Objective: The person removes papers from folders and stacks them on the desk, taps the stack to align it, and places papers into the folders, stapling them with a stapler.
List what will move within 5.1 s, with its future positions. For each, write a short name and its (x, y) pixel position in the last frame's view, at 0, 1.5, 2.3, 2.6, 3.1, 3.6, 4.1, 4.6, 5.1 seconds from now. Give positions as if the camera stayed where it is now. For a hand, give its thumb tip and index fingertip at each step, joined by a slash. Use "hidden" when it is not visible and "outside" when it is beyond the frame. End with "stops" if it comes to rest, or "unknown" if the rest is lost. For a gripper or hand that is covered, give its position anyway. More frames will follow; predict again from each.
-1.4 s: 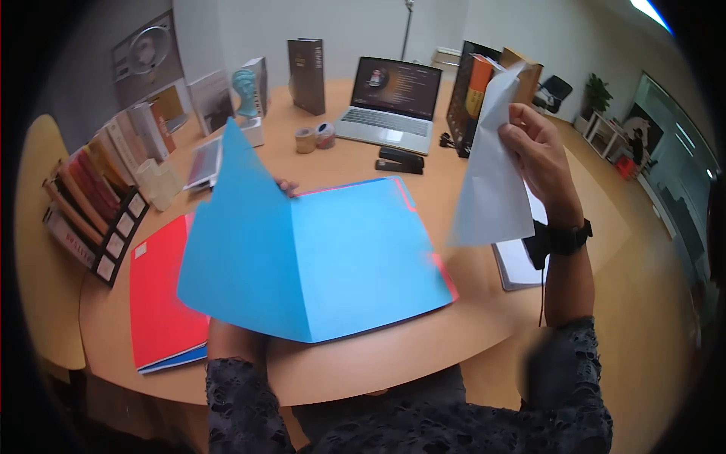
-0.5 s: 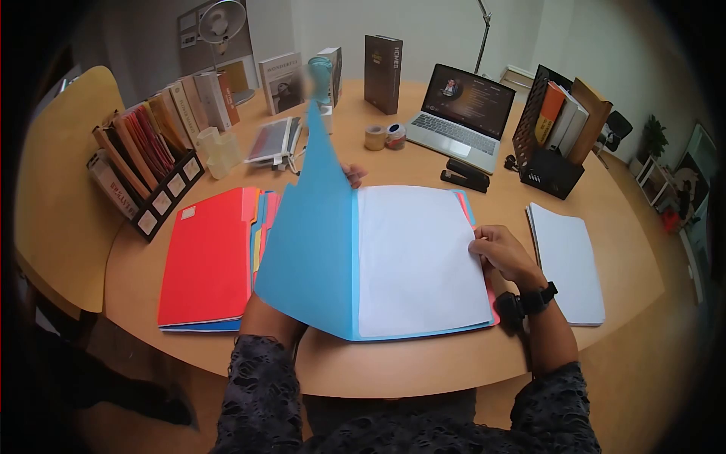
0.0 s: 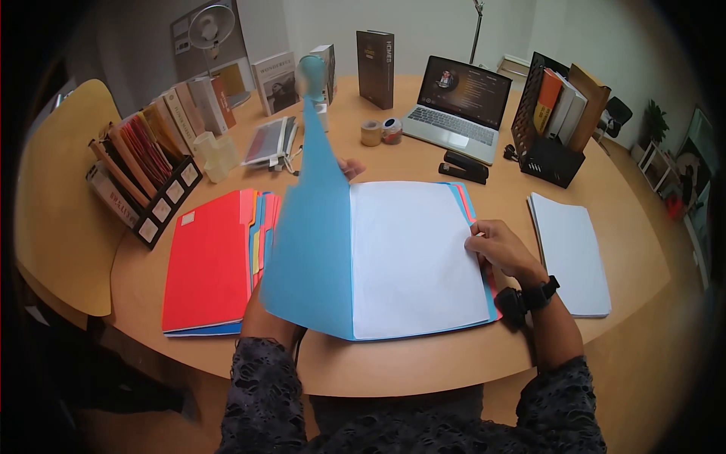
blue file folder: (338, 259) (336, 258) (339, 255) (339, 249) (341, 252) (368, 241) (394, 244) (424, 250) (445, 259)
black stapler: (464, 167) (464, 167) (456, 164) (450, 163) (409, 169) (404, 183) (405, 184) (447, 160) hidden
left hand: (336, 165)/(343, 167) (343, 171)/(343, 169) (350, 144)/(357, 145) (329, 181)/(338, 181) (342, 161)/(352, 164) (347, 166)/(356, 165) (351, 171)/(359, 167) (359, 175)/(365, 168) (362, 163)/(368, 158)
right hand: (469, 243)/(473, 247) (468, 243)/(471, 247) (467, 165)/(467, 158) (457, 164)/(450, 157) (422, 172)/(408, 166) (416, 182)/(401, 179) (415, 181)/(406, 180) (452, 157)/(448, 145) (466, 181)/(463, 180)

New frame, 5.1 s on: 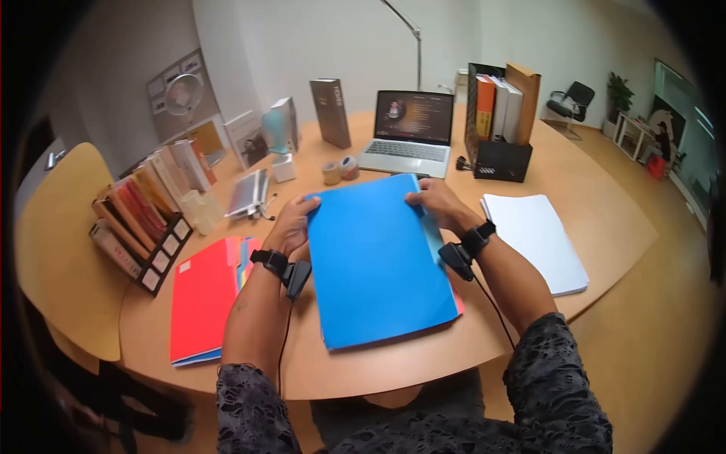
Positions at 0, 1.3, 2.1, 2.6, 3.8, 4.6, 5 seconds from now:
blue file folder: (378, 261) (201, 293) stops
red file folder: hidden (384, 273) (331, 272) (328, 277) (323, 280) (312, 286) (307, 284)
white paper sheets: hidden hidden hidden (532, 231) (399, 199) (371, 270) (370, 271)
left hand: (316, 200)/(322, 195) (342, 239)/(340, 214) (312, 213)/(320, 204) (313, 204)/(321, 196) (294, 225)/(302, 220) (297, 208)/(304, 207) (297, 204)/(304, 208)
right hand: (405, 197)/(405, 197) (433, 208)/(430, 212) (327, 215)/(315, 210) (485, 241)/(503, 230) (429, 178)/(419, 171) (409, 235)/(414, 244) (403, 236)/(406, 241)

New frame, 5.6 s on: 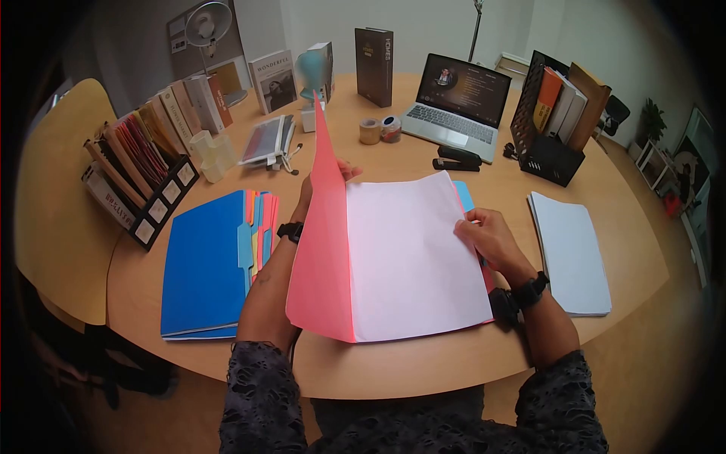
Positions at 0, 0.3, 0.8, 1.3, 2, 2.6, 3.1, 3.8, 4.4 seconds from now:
black stapler: (457, 159) (457, 159) (457, 159) (450, 158) (401, 165) (391, 179) (389, 182) (443, 161) (443, 161)
red file folder: (334, 259) (333, 258) (333, 258) (338, 256) (337, 255) (359, 231) (347, 240) (410, 253) (417, 229)
left hand: (332, 164)/(342, 168) (333, 163)/(342, 166) (338, 168)/(343, 166) (334, 164)/(344, 168) (334, 164)/(346, 168) (341, 165)/(350, 167) (343, 167)/(351, 164) (351, 172)/(360, 164) (349, 178)/(355, 172)
right hand: (458, 224)/(459, 229) (460, 228)/(464, 229) (467, 231)/(471, 223) (455, 157)/(453, 143) (415, 161)/(405, 155) (405, 180)/(390, 177) (402, 179)/(396, 178) (461, 147)/(464, 153) (483, 160)/(475, 167)

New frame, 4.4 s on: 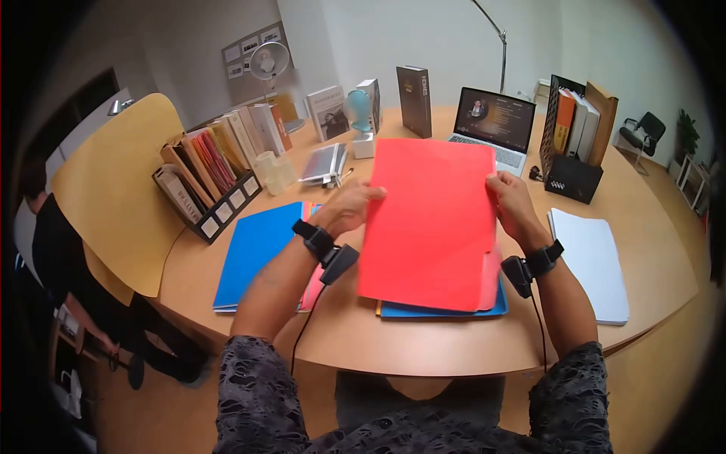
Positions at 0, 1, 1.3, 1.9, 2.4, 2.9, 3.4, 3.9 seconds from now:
red file folder: (431, 225) (267, 251) stops
blue file folder: (454, 311) (454, 311) (447, 258) (416, 230) (389, 256) stops
white paper sheets: hidden hidden hidden hidden (592, 257) (590, 255) (590, 255) (579, 198)
left hand: (384, 189)/(389, 185) (293, 199)/(296, 193) (413, 235)/(412, 204) unknown
right hand: (489, 174)/(484, 180) (503, 203)/(496, 209) (500, 206)/(496, 214) (406, 166)/(390, 173) (544, 242)/(563, 238) (553, 262)/(566, 253) (561, 255)/(572, 249) (591, 181)/(588, 183)

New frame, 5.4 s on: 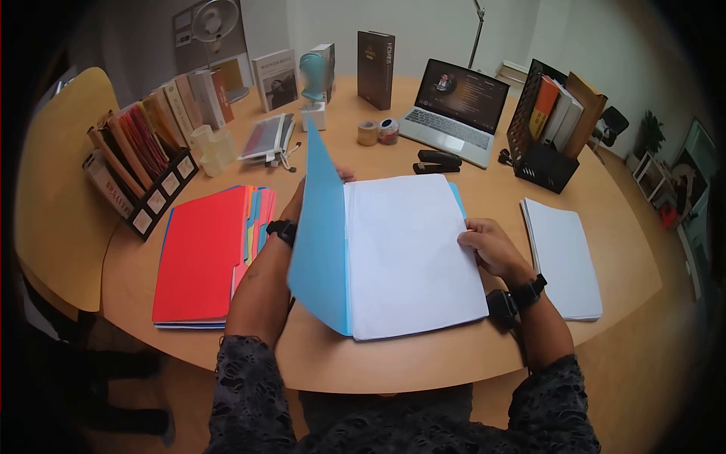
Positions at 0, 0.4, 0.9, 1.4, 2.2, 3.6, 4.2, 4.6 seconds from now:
black stapler: (438, 162) (438, 162) (438, 162) (438, 162) (438, 162) (403, 172) (396, 180) (395, 181)
blue file folder: hidden (335, 254) (335, 253) (333, 254) hidden hidden (352, 240) (351, 241)
right hand: (460, 239)/(454, 237) (455, 237)/(457, 236) (453, 234)/(455, 234) (457, 254)/(466, 259) (474, 231)/(481, 247) (415, 177)/(401, 170) (410, 181)/(394, 177) (406, 186)/(395, 183)

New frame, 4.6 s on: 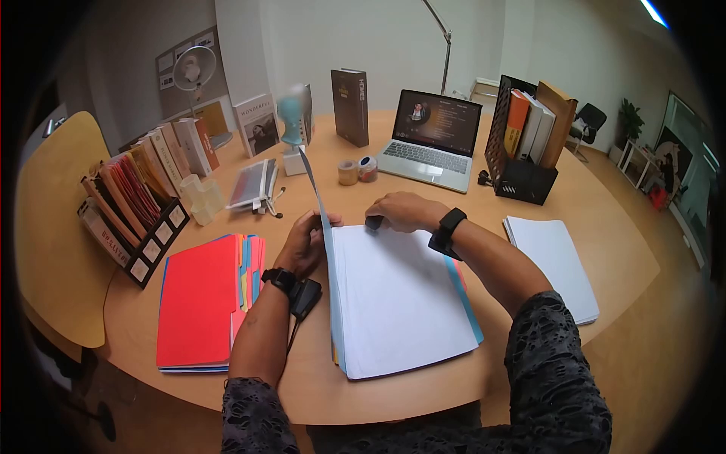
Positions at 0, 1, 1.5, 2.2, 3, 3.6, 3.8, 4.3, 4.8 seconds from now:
black stapler: (374, 221) (417, 186) (435, 195) stops
blue file folder: (336, 284) (401, 275) (406, 293) (388, 291) (212, 315) stops
red file folder with white label: hidden hidden hidden (453, 309) (453, 309) (401, 292) (400, 281) (342, 292) (340, 292)
left hand: (325, 215)/(333, 221) (325, 219)/(327, 215) (332, 222)/(335, 213) (308, 251)/(317, 238) (202, 236)/(203, 229) (369, 265)/(367, 229) (363, 241)/(360, 217) (361, 253)/(357, 234) (293, 331)/(282, 312)
right hand: (387, 223)/(376, 221) (420, 194)/(417, 186) (441, 203)/(446, 197) (456, 225)/(448, 228) (463, 227)/(457, 237) (463, 221)/(454, 232) (452, 198)/(435, 208) (405, 256)/(406, 235) (517, 278)/(534, 268)

